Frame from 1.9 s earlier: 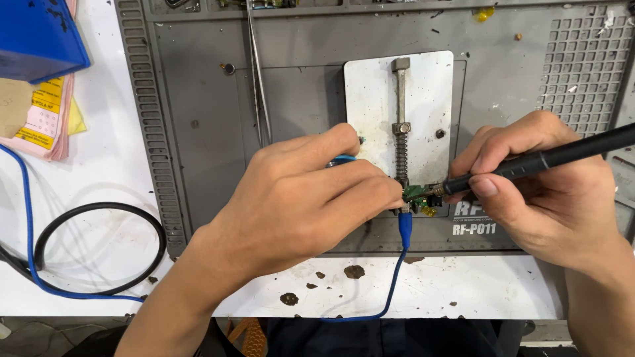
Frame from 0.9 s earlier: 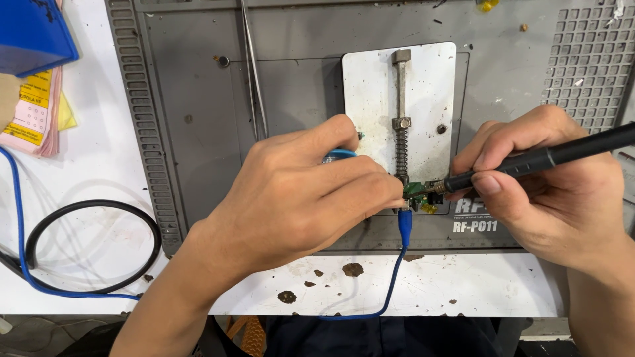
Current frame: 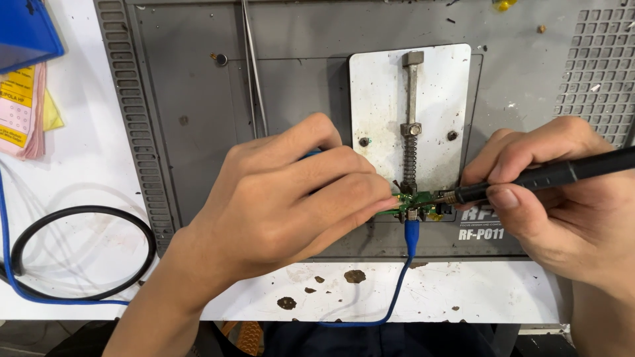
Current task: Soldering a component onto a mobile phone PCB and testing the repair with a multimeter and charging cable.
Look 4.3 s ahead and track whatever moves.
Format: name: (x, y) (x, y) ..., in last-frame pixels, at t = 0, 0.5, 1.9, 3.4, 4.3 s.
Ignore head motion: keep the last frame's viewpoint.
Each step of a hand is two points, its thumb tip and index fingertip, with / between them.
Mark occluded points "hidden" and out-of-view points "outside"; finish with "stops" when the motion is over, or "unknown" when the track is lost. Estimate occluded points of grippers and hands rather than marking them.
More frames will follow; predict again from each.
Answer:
black soldering iron: (556, 176) (555, 174) (555, 173) (551, 161) (555, 164)
left hand: (397, 179)/(372, 191) (394, 178)/(364, 193) (387, 175)/(356, 189) (379, 172)/(346, 187) (365, 159)/(338, 175)
right hand: (500, 183)/(502, 175) (500, 185)/(506, 176) (501, 182)/(509, 172) (496, 177)/(502, 160) (497, 178)/(505, 163)

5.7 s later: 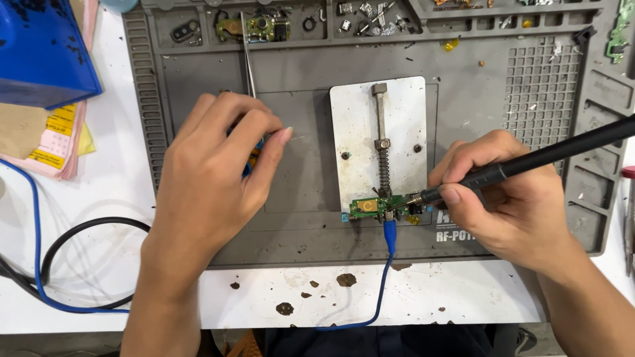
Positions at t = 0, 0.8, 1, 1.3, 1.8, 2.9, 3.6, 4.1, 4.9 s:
black soldering iron: (521, 165) outside hidden hidden hidden (566, 146) (549, 152) (544, 155) (536, 152)
blue solder wire spool: (252, 157) (251, 149) (250, 156) (251, 155) (256, 153) (257, 145) (253, 144) stops
left hand: (281, 126)/(272, 137) (269, 130)/(268, 104) (248, 125)/(256, 92) (242, 112)/(249, 87) (266, 122)/(266, 97) (283, 116)/(274, 91) (278, 115)/(263, 107) (275, 114)/(262, 112) (270, 112)/(264, 111)
right hand: (445, 188)/(451, 181) outside unknown

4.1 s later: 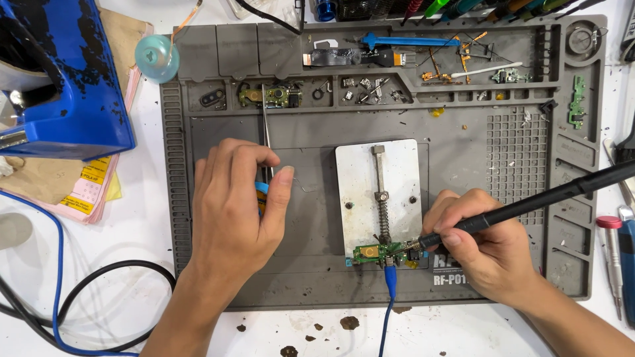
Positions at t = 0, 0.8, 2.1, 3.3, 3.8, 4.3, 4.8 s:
black soldering iron: (514, 210) (507, 208) (508, 207) hidden hidden (524, 197) (518, 204)
left hand: (282, 171)/(271, 168) (279, 170)/(273, 167) (283, 170)/(273, 168) (260, 160)/(265, 152) (271, 172)/(271, 157) (276, 169)/(271, 155) (277, 170)/(274, 155)

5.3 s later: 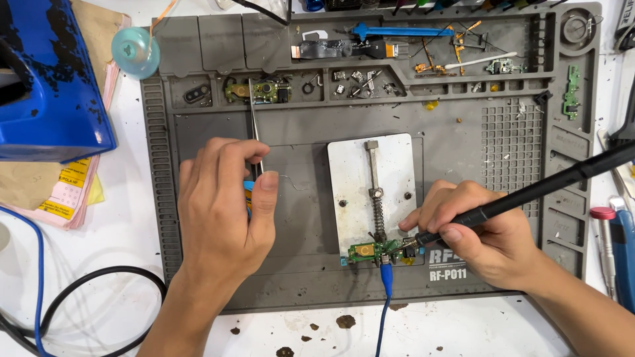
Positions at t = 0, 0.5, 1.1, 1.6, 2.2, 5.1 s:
black soldering iron: (512, 201) (507, 200) (504, 203) (503, 210) (508, 214) hidden
left hand: (267, 173)/(264, 157) (268, 173)/(265, 159) (269, 175)/(265, 158) (268, 176)/(265, 159) (270, 176)/(265, 159) (254, 157)/(256, 145)
right hand: (449, 230)/(434, 228) (443, 229)/(431, 230) (445, 230)/(431, 228) (446, 234)/(432, 231) (452, 236)/(438, 235) outside

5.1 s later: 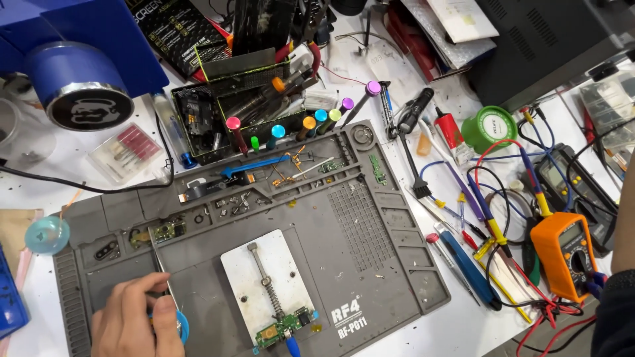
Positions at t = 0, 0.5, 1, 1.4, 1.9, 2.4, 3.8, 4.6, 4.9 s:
blue solder wire spool: (174, 326) (169, 329) (157, 330) (160, 327) (160, 324) (160, 323) (170, 332) (170, 330) (155, 327)
left hand: (161, 290)/(168, 277) (159, 296)/(163, 279) (167, 305)/(165, 288) (170, 307)/(168, 288) (169, 307)/(170, 288) (171, 305)/(170, 287) (159, 293)/(166, 280) (162, 301)/(162, 282) (166, 300)/(163, 285)

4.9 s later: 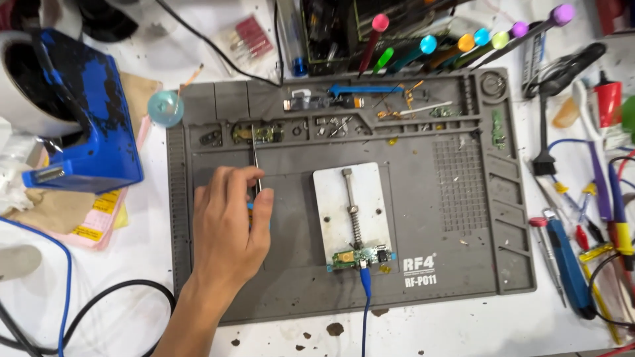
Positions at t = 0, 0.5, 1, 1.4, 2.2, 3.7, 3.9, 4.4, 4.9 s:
black soldering iron: hidden (467, 215) (458, 214) (454, 213) (448, 207) stops

